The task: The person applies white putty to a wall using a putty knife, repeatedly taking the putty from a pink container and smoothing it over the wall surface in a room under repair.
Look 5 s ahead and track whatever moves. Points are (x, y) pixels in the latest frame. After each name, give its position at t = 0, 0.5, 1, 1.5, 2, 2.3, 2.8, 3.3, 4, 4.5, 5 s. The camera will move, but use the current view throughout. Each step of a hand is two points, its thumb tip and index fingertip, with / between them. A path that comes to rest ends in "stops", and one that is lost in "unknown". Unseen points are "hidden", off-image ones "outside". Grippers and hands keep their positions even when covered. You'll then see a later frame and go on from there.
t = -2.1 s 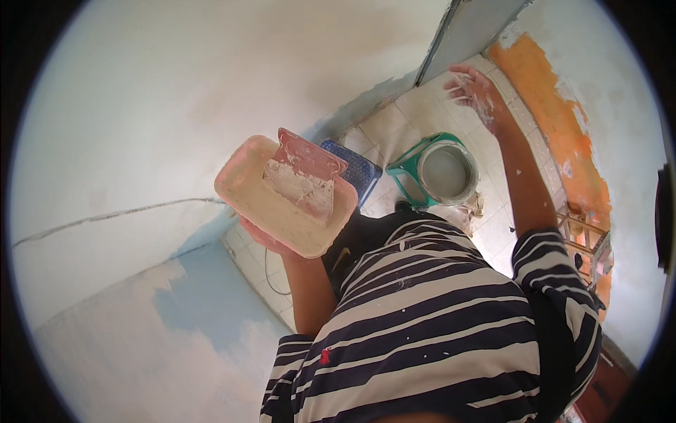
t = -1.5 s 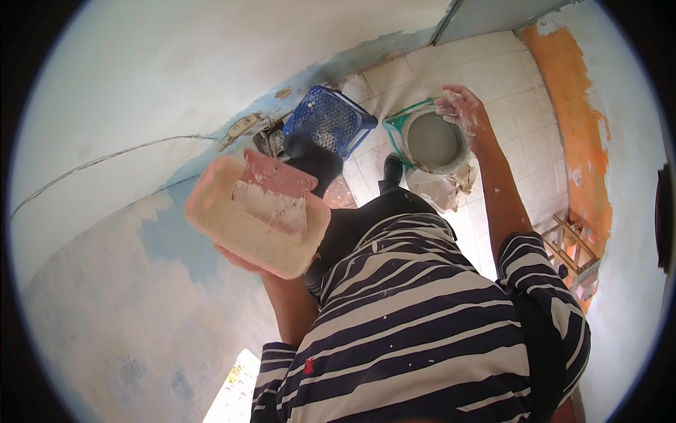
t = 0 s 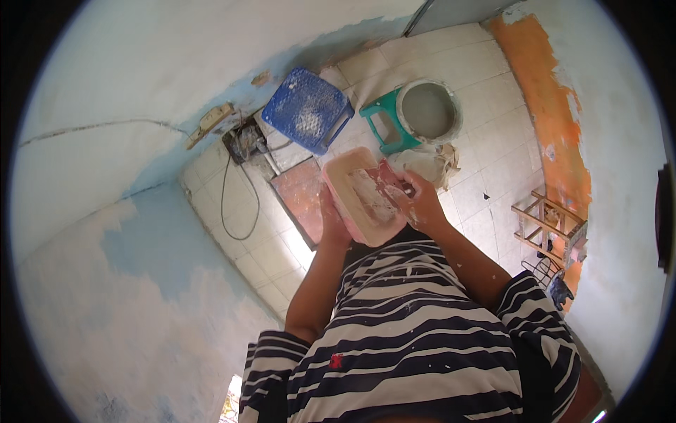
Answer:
pink rectangular putty container: (364, 197) (421, 140) (422, 121) (421, 118) (420, 118) (423, 121) (424, 119) (431, 121) (332, 117) (311, 118) (315, 121)
red putty knife: (381, 189) (486, 103) (478, 97) (471, 96) (467, 97) (469, 97) (471, 94) (492, 95) (333, 71) (288, 82) (282, 87)
left hand: (325, 185)/(350, 172) (413, 135)/(407, 131) (414, 113)/(414, 114) (414, 112)/(415, 118) (418, 116)/(413, 118) (420, 114)/(416, 122) (423, 112)/(419, 120) (427, 124)/(422, 122) (320, 122)/(318, 123) (303, 125)/(301, 126) (305, 138)/(304, 141)
right hand: (391, 191)/(391, 183) (450, 133)/(446, 130) (445, 106)/(444, 109) (440, 107)/(440, 109) (438, 109)/(440, 108) (438, 108)/(441, 110) (443, 107)/(444, 108) (455, 119)/(455, 118) (350, 106)/(353, 109) (321, 105)/(325, 106) (325, 116)/(324, 109)

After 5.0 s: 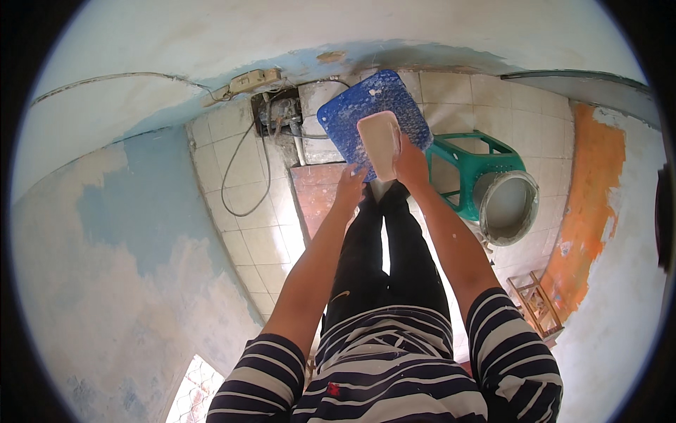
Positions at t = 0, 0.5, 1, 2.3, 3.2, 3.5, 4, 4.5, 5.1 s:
pink rectangular putty container: (380, 145) (385, 145) (385, 145) (384, 150) (390, 149) stops
red putty knife: (395, 139) (393, 137) (387, 136) (390, 145) (389, 145) (387, 145) (397, 149) (388, 151) (383, 150)
left hand: (364, 170)/(358, 165) (335, 236)/(331, 230) (345, 235)/(338, 225) (373, 174)/(369, 168) (374, 164)/(371, 165) (376, 164)/(373, 164) (379, 166)/(374, 166) stops
right hand: (399, 152)/(401, 142) (395, 148)/(397, 130) (391, 146)/(391, 126) (393, 155)/(398, 153) (390, 155)/(391, 136) (390, 154)/(390, 136) (399, 158)/(401, 139) (389, 157)/(392, 136) (385, 161)/(389, 146)

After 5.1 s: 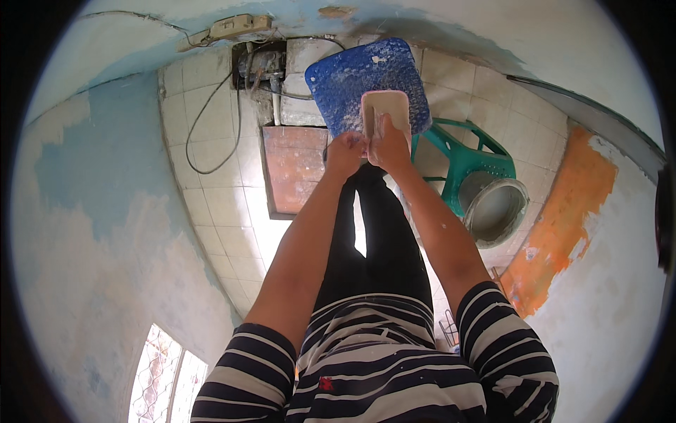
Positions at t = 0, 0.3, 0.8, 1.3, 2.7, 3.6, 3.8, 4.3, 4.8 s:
red putty knife: (376, 125) (390, 131) (380, 128) (400, 116) (393, 118) (399, 116) (375, 124) (370, 125) (378, 130)
right hand: (376, 137)/(383, 121) (388, 146)/(397, 126) (386, 141)/(388, 118) (388, 133)/(397, 114) (388, 131)/(390, 119) (389, 131)/(397, 111) (369, 140)/(378, 121) (367, 143)/(371, 130) (381, 138)/(383, 120)

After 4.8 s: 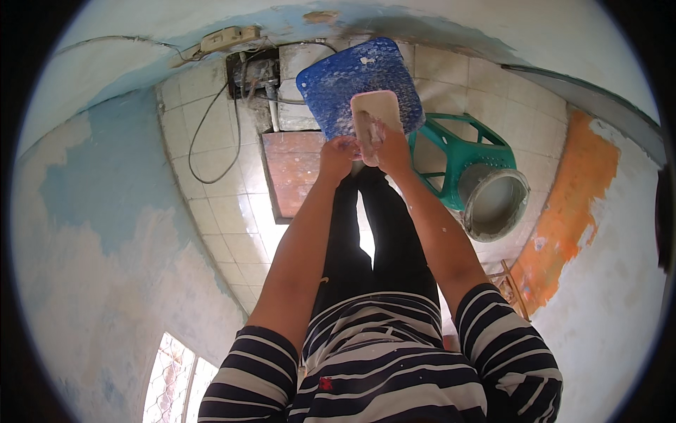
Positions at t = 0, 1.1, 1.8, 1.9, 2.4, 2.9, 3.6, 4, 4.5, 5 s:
red putty knife: (373, 131) (380, 127) (395, 125) (381, 127) (388, 127) (366, 124) (381, 129) (374, 118) (376, 128) (375, 121)
left hand: (358, 143)/(358, 143) (358, 143)/(357, 141) (359, 143)/(358, 141) (359, 143)/(358, 141) (359, 142)/(358, 141) (359, 142)/(360, 140) (359, 144)/(359, 143) (360, 144)/(359, 139) (359, 142)/(355, 126) (357, 141)/(354, 126)
right hand: (376, 139)/(377, 120) (381, 139)/(383, 119) (394, 137)/(395, 114) (385, 138)/(384, 117) (391, 140)/(394, 122) (366, 134)/(371, 127) (383, 138)/(387, 128) (378, 125)/(382, 116) (381, 131)/(380, 120) (377, 124)/(381, 114)

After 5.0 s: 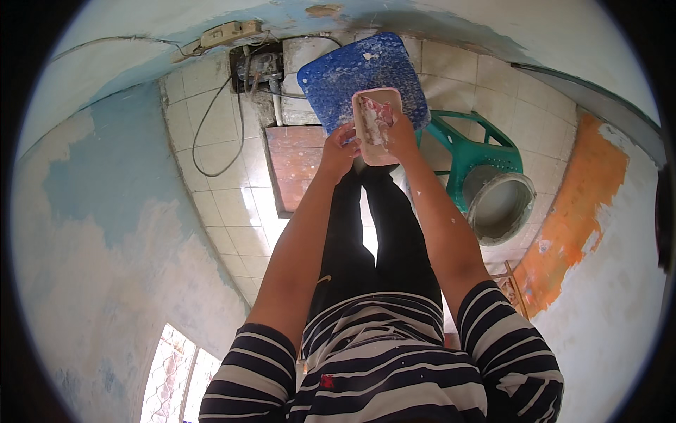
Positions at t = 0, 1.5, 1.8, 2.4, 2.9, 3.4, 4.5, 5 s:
pink rectangular putty container: (378, 127) (377, 127) (374, 126) (377, 126) (375, 125) (379, 124) (350, 281) (237, 373)
red putty knife: (377, 119) (381, 127) (375, 128) (377, 126) (398, 121) (403, 129) (409, 285) (261, 397)
left hand: (359, 139)/(356, 124) (359, 140)/(352, 125) (360, 139)/(353, 125) (359, 140)/(356, 128) (354, 132)/(354, 126) (363, 134)/(358, 117) (291, 305)/(320, 257) (207, 374)/(210, 365)
right hand: (379, 123)/(384, 112) (386, 130)/(385, 118) (382, 132)/(379, 119) (383, 129)/(381, 118) (405, 125)/(400, 115) (414, 129)/(408, 120) (435, 288)/(427, 280) (267, 410)/(255, 390)

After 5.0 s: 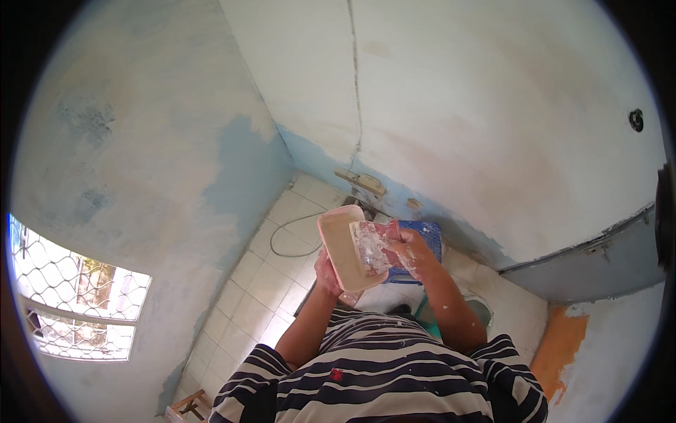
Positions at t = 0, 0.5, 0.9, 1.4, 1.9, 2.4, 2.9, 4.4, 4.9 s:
pink rectangular putty container: (351, 250) (273, 243) (248, 228) (206, 192) (180, 176) (175, 185) (178, 188) (180, 183) (182, 183)
red putty knife: (375, 246) (321, 216) (313, 179) (282, 144) (252, 144) (259, 125) (263, 139) (266, 119) (253, 129)
left hand: (328, 241)/(349, 233) (252, 239)/(271, 225) (228, 229)/(243, 216) (187, 196)/(205, 182) (164, 180)/(184, 167) (166, 182)/(183, 177) (172, 182)/(186, 181) (177, 173)/(186, 179) (176, 174)/(187, 180)
right hand: (385, 241)/(380, 239) (328, 212)/(324, 199) (321, 176)/(321, 165) (287, 144)/(289, 139) (254, 145)/(258, 145) (258, 129)/(258, 132) (261, 139)/(263, 136) (263, 129)/(264, 133) (250, 137)/(252, 134)

